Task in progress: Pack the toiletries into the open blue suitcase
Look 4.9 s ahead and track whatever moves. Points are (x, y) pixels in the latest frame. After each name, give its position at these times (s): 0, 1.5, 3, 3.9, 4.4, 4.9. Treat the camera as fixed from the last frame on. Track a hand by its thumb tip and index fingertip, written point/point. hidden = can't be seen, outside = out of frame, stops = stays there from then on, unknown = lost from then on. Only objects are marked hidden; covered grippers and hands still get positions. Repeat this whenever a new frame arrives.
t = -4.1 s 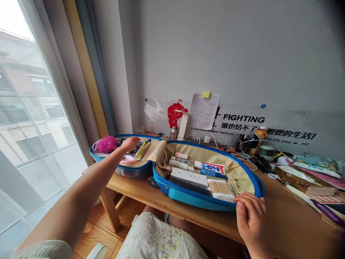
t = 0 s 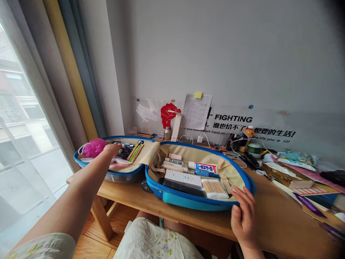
small clear bottle: (116, 144) (172, 161) (170, 162) hidden hidden hidden
small white bottle: (123, 148) (123, 148) (131, 133) (176, 158) (172, 159) (172, 159)
left hand: (120, 153)/(120, 148) (171, 164)/(172, 162) (136, 134)/(130, 136) (172, 161)/(172, 159) (170, 151)/(171, 149) (114, 163)/(123, 159)

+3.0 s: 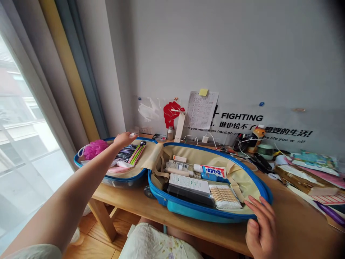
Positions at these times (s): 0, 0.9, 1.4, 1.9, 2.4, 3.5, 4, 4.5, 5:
slim pink and yellow package: (138, 154) (138, 154) (138, 154) (138, 154) (138, 154) (138, 154) (138, 154) (155, 160) (187, 172)
small white box: hidden hidden hidden (121, 165) (134, 144) (178, 165) stops
small white bottle: (133, 135) (180, 161) (176, 162) (176, 162) (176, 162) hidden hidden hidden hidden
left hand: (137, 135)/(132, 137) (176, 164)/(176, 161) (174, 153)/(175, 151) (115, 167)/(125, 162) (133, 150)/(134, 148) (171, 146)/(172, 143) unknown

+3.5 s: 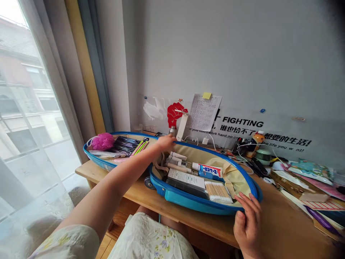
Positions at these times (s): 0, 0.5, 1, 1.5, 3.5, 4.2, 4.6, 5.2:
slim pink and yellow package: (142, 147) (142, 147) (158, 153) (185, 165) (189, 179) stops
slim green and pink package: (138, 147) (138, 147) (138, 147) (138, 147) hidden (186, 174) (185, 181) (185, 181)

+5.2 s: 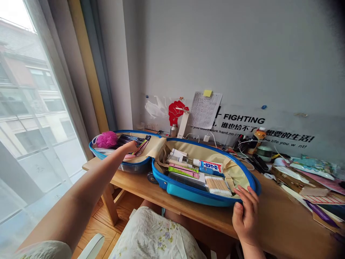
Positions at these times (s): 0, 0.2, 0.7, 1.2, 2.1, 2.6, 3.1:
slim pink stick package: (141, 146) (141, 146) (141, 144) (145, 134) (188, 165) stops
left hand: (140, 149)/(138, 147) (139, 151)/(137, 148) (139, 150)/(137, 147) (147, 139)/(146, 137) (182, 162)/(181, 164) (181, 168)/(182, 163) (179, 170)/(180, 167)

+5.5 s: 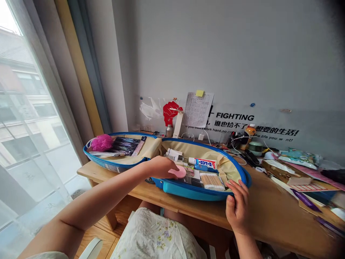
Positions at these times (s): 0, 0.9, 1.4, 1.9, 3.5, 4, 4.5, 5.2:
pink mesh bath sponge: (102, 142) (102, 142) hidden hidden (216, 163) stops
white soft packet: (103, 154) (103, 154) (103, 154) (103, 154) (103, 154) (103, 154) (140, 150) (181, 146)
left hand: (175, 176)/(178, 170) (168, 154)/(173, 143) unknown

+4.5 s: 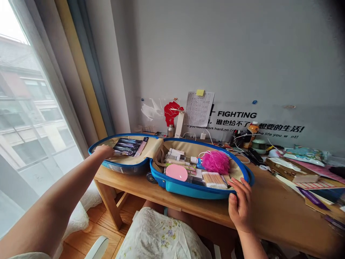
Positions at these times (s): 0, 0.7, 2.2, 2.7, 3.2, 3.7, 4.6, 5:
dark toothbrush multipack: (129, 147) (129, 147) (129, 147) (131, 146) (134, 142) (164, 147) (175, 161) (175, 162)
white soft packet: (142, 149) (181, 145) (196, 160) stops

